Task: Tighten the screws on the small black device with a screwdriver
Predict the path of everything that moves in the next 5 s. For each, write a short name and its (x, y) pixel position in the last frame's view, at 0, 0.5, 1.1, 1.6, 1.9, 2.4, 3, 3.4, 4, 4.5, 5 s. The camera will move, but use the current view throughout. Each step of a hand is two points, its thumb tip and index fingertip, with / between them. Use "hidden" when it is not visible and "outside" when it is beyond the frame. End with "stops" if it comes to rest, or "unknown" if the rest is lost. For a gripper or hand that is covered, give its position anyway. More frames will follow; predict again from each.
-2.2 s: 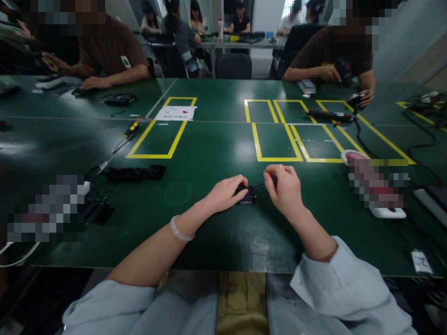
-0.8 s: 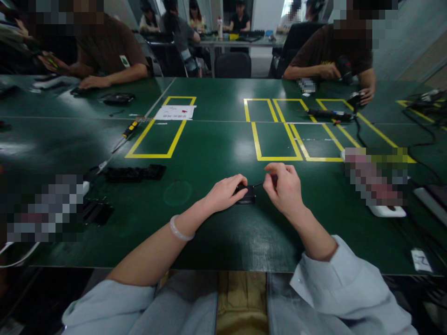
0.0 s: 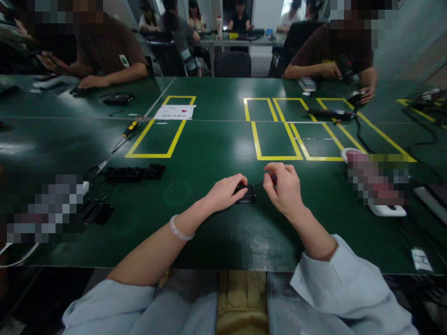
right hand: (266, 175)/(263, 171) (265, 175)/(263, 173) (266, 175)/(263, 173) (264, 175)/(262, 174) (262, 176)/(264, 179) (262, 176)/(266, 181) (263, 174)/(266, 175) stops

